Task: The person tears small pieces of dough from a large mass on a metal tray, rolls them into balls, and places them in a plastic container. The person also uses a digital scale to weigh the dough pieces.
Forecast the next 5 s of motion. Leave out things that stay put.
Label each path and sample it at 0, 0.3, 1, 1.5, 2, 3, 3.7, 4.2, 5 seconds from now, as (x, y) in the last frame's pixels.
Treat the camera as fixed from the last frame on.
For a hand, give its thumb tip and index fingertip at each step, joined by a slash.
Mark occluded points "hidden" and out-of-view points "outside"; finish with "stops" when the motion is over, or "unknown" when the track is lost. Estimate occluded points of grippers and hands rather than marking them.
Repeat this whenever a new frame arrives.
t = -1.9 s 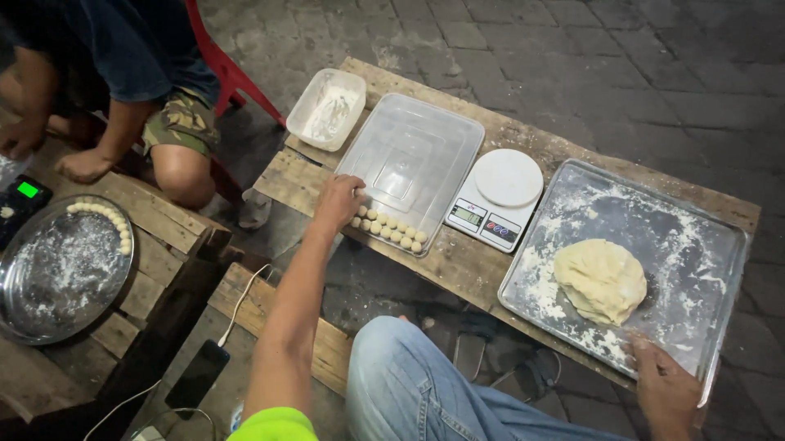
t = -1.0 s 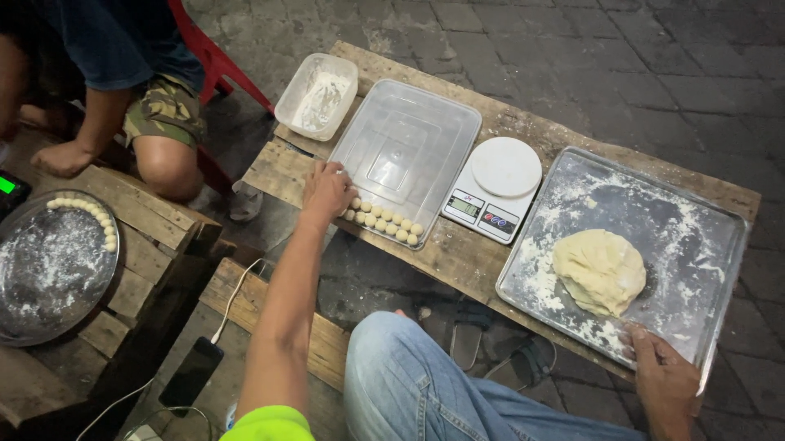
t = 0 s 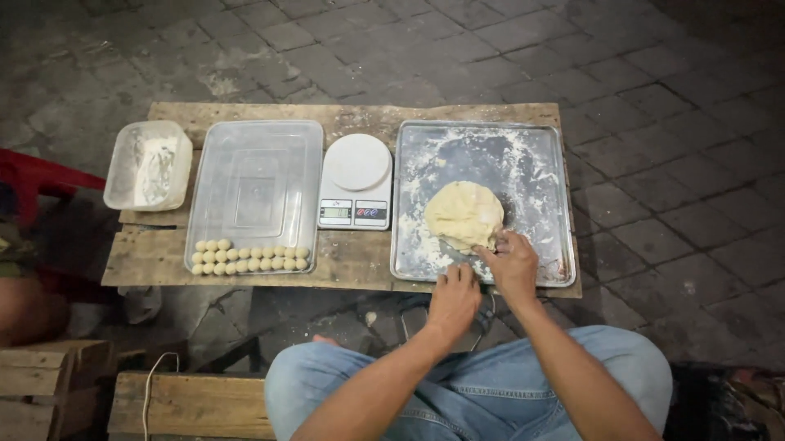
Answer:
small piece of dough: hidden hidden hidden (501, 261) (513, 248) (364, 164) stops
left hand: (471, 286)/(467, 276) (469, 280)/(468, 276) (467, 281)/(465, 281) (463, 282)/(463, 281) (467, 284)/(468, 274) (367, 165)/(356, 160) (431, 268)/(420, 258) (458, 282)/(449, 275) (477, 273)/(469, 253)
right hand: (477, 251)/(501, 234) (487, 250)/(494, 238) (493, 265)/(495, 247) (496, 273)/(499, 256) (515, 255)/(517, 243) (525, 220)/(494, 227) (499, 253)/(508, 250) (491, 270)/(501, 269) (504, 253)/(511, 250)

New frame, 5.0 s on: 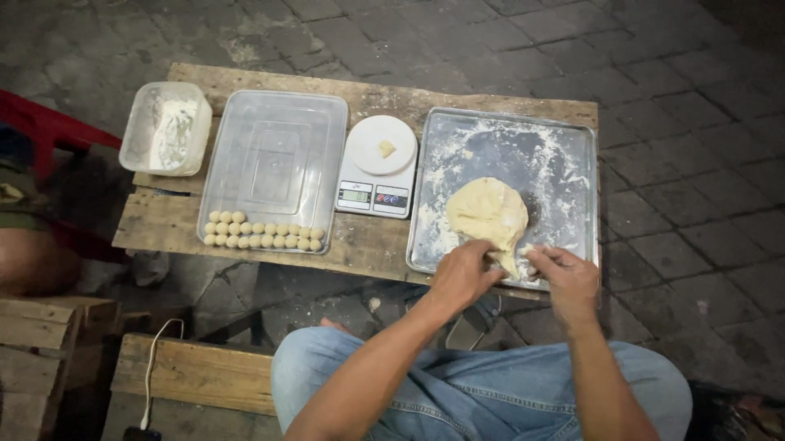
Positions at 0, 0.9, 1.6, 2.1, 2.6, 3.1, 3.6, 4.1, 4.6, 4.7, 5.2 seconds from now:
small piece of dough: (386, 148) hidden (466, 195) (486, 205) (491, 197) (486, 203) (493, 202) (476, 204) (490, 211) (489, 213) hidden
left hand: (500, 273)/(492, 251) (387, 147)/(380, 138) (461, 199)/(463, 183) (484, 212)/(481, 200) (479, 206)/(481, 192) (485, 198)/(478, 194) (487, 202)/(490, 205) (474, 198)/(472, 194) (483, 202)/(482, 202) (488, 203)/(487, 210) (485, 191)/(494, 187)
right hand: (529, 254)/(536, 252) (521, 239)/(514, 239) (483, 219)/(492, 190) (492, 213)/(496, 200) (491, 217)/(496, 196) (491, 217)/(496, 202) (496, 214)/(498, 201) (475, 216)/(479, 207) (492, 221)/(493, 216) (489, 225)/(495, 208) (482, 217)/(486, 210)

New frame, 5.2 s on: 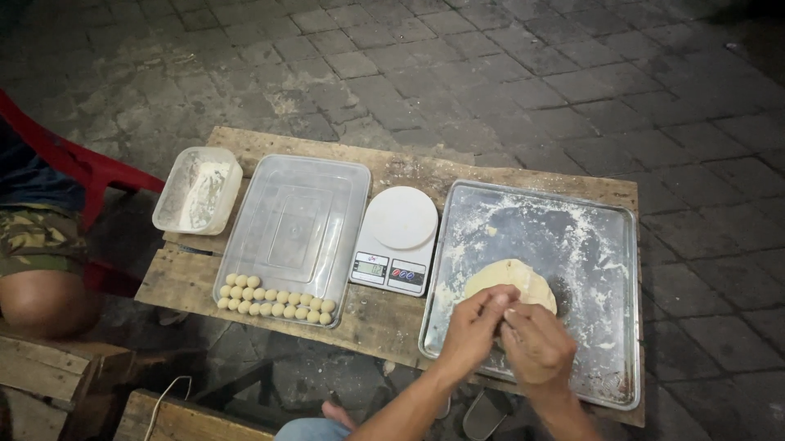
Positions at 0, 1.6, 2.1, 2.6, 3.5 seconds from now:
left hand: (502, 296)/(513, 288) (501, 310)/(542, 304) (527, 340)/(564, 358) (512, 309)/(538, 323) (505, 352)/(515, 368)
right hand: (500, 319)/(504, 312) (489, 342)/(517, 312) (473, 384)/(475, 329) (501, 366)/(505, 302) (528, 372)/(535, 317)

